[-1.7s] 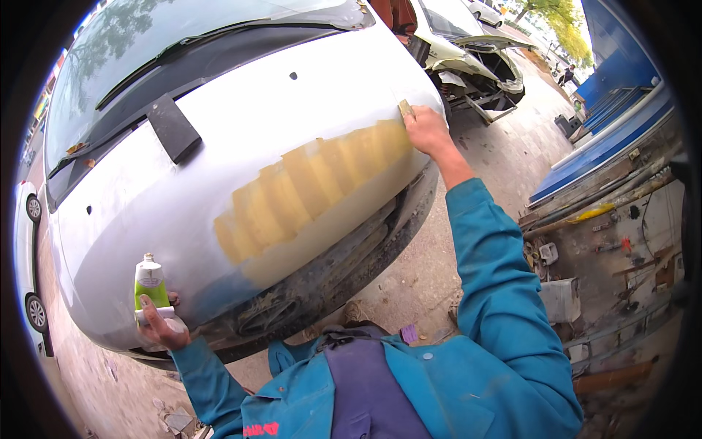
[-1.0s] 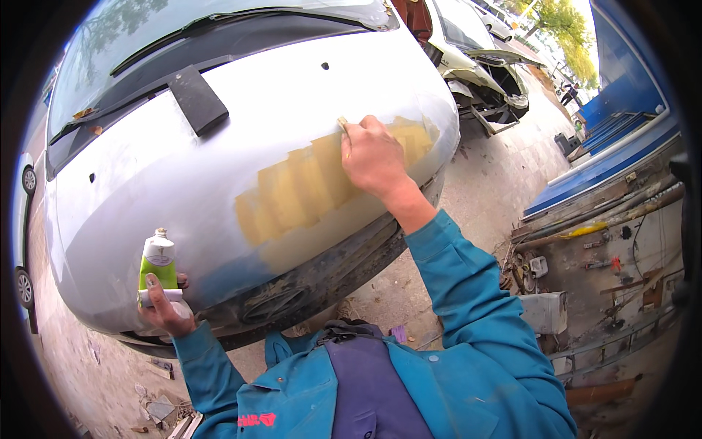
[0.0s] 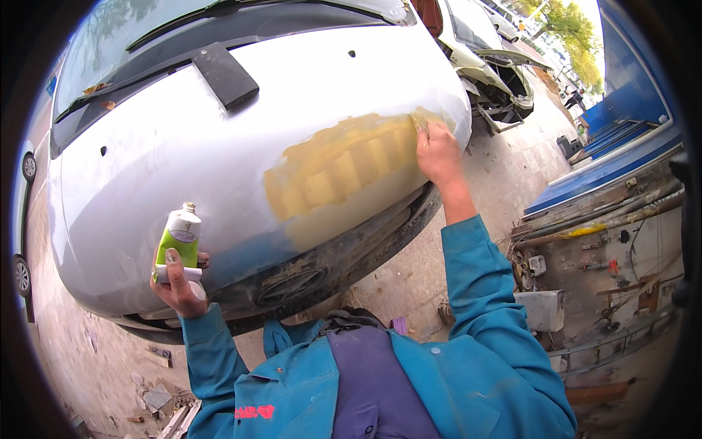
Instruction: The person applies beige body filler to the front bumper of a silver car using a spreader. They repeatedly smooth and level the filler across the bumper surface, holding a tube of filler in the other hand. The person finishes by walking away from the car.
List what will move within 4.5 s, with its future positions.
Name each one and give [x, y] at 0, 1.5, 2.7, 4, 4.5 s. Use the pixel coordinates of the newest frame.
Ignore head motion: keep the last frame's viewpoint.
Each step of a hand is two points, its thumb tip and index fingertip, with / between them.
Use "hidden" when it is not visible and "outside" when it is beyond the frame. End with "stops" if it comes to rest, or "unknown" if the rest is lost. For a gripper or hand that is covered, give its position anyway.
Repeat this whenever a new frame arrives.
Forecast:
flat beige filler spreader: [419, 124] [313, 190] [430, 131] [363, 170] [273, 224]
green and white filler tube: [179, 243] [177, 239] [172, 242] [176, 252] [192, 249]
right hand: [419, 127]/[420, 122] [332, 211]/[324, 187] [432, 142]/[432, 127] [369, 194]/[370, 159] [286, 247]/[278, 216]

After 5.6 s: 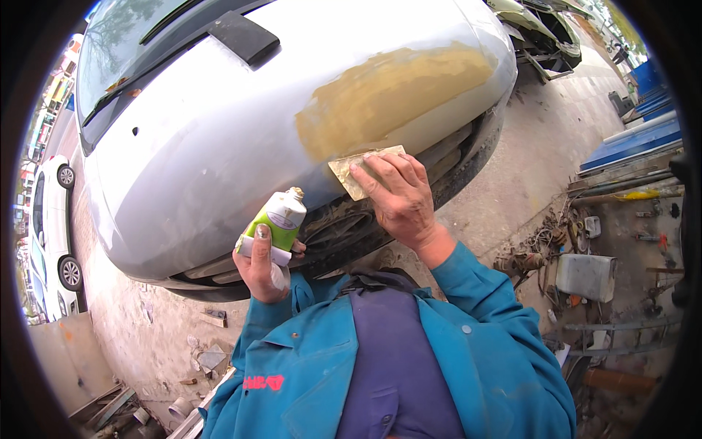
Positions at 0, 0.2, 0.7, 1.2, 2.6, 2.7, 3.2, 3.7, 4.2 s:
flat beige filler spreader: [365, 170] [360, 202] [370, 210] [368, 213] [351, 169] [355, 175] [388, 154] [392, 176] [380, 186]
green and white filler tube: [274, 224] [280, 223] [307, 224] [309, 227] [221, 181] stops
left hand: [257, 227]/[273, 214] [264, 226]/[280, 210] [289, 226]/[304, 208] [299, 229]/[307, 210] [210, 188]/[214, 170] stops
right hand: [377, 193]/[358, 175] [378, 212]/[360, 191] [378, 211]/[363, 200] [375, 215]/[359, 202] [361, 190]/[334, 173] [362, 197]/[337, 179] [399, 174]/[374, 156] [402, 197]/[379, 181] [385, 206]/[366, 189]

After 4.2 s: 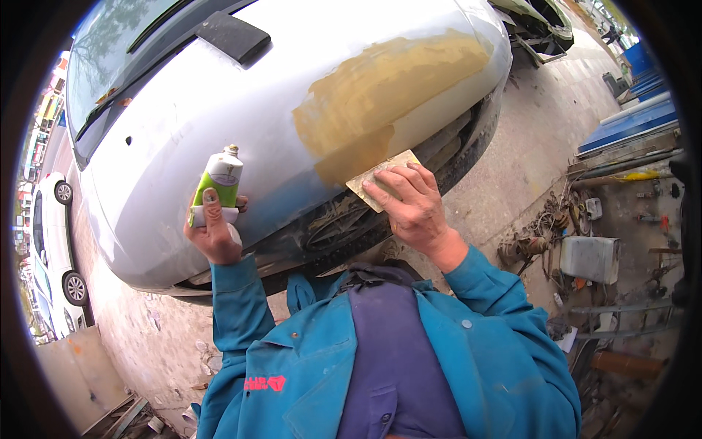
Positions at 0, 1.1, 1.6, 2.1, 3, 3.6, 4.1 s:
flat beige filler spreader: [382, 179] [413, 149] [402, 136] [453, 100] [371, 161] [400, 141] [444, 98]
right hand: [388, 199]/[368, 183] [420, 169]/[398, 155] [404, 157]/[388, 138] [460, 114]/[458, 93] [383, 184]/[377, 153] [413, 164]/[406, 128] [449, 119]/[444, 91]

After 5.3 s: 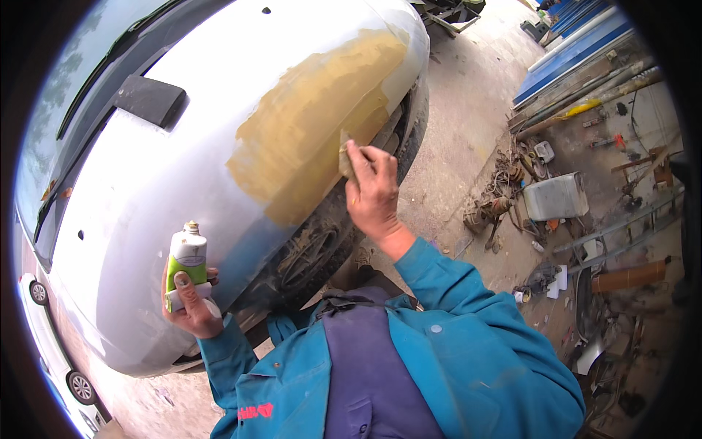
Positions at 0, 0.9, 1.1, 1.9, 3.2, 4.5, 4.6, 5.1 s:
flat beige filler spreader: [347, 156] [326, 205] [370, 133] [304, 216] [370, 122] [409, 78] [396, 89] [414, 73]
green and white filler tube: [188, 262] [186, 260] [187, 258] [185, 257] [174, 270] [164, 280] [164, 282] [158, 286]
left hand: [176, 273]/[177, 253] [176, 269]/[176, 249] [177, 269]/[175, 246] [174, 268]/[175, 248] [164, 279]/[169, 266] [155, 289]/[157, 274] [155, 291]/[156, 278] [149, 295]/[151, 282]
right hand: [355, 178]/[351, 141] [340, 215]/[325, 192] [380, 151]/[373, 127] [322, 229]/[305, 205] [380, 142]/[375, 111] [412, 93]/[410, 72] [402, 107]/[400, 80] [419, 89]/[416, 70]

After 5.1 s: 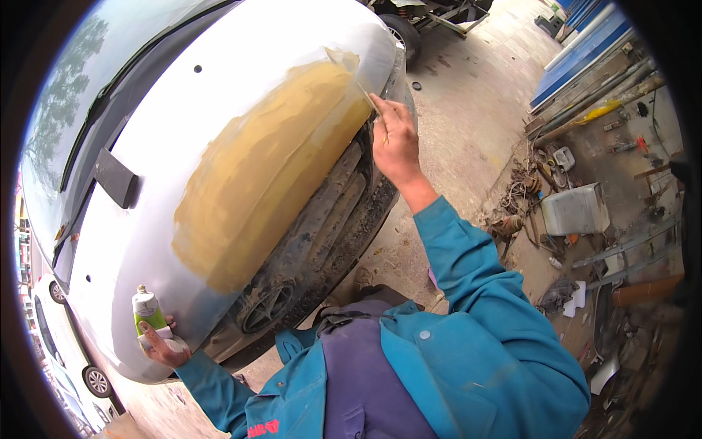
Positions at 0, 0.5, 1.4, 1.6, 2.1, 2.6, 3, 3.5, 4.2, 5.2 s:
flat beige filler spreader: [370, 100] [344, 150] [382, 91] [360, 102] [380, 79] [388, 98] [372, 98] [373, 88] [354, 92] [384, 72]
right hand: [378, 118]/[372, 95] [354, 166]/[345, 142] [385, 106]/[383, 85] [368, 125]/[369, 94] [386, 97]/[381, 77] [393, 112]/[390, 94] [375, 115]/[374, 92] [380, 103]/[377, 81] [368, 109]/[358, 83] [386, 88]/[380, 71]

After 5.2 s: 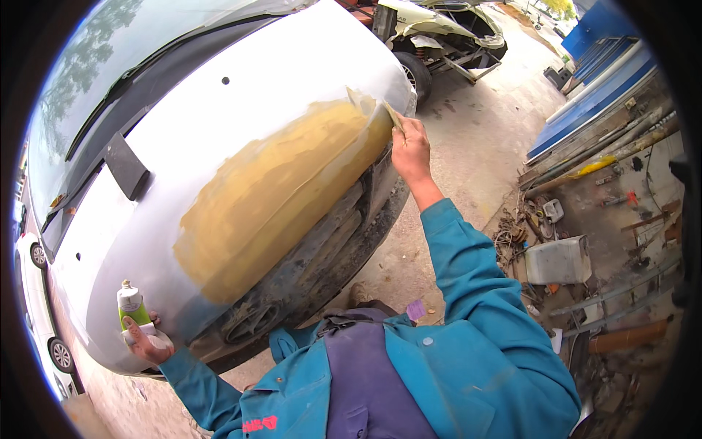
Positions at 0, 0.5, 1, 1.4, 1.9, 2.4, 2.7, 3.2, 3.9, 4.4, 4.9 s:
flat beige filler spreader: [394, 116] [390, 181] [358, 216] [349, 160] [360, 179] [359, 184] [336, 172] [330, 178] [356, 153] [366, 139] [376, 134]
green and white filler tube: [134, 309] [141, 317] [274, 285] [136, 289] [131, 295] [129, 295] [130, 295] [129, 295] [128, 299] stops
left hand: [125, 318]/[128, 307] [131, 329]/[134, 306] [259, 289]/[267, 267] [128, 300]/[134, 288] [124, 307]/[126, 298] [123, 306]/[125, 297] [123, 305]/[125, 296] [123, 305]/[124, 296] [122, 308]/[123, 300] stops
right hand: [393, 132]/[390, 114] [389, 186]/[379, 173] [366, 216]/[355, 200] [362, 173]/[347, 161] [371, 191]/[355, 180] [371, 191]/[355, 182] [354, 184]/[331, 177] [351, 192]/[326, 184] [373, 163]/[350, 155] [380, 150]/[361, 142] [393, 144]/[370, 138]

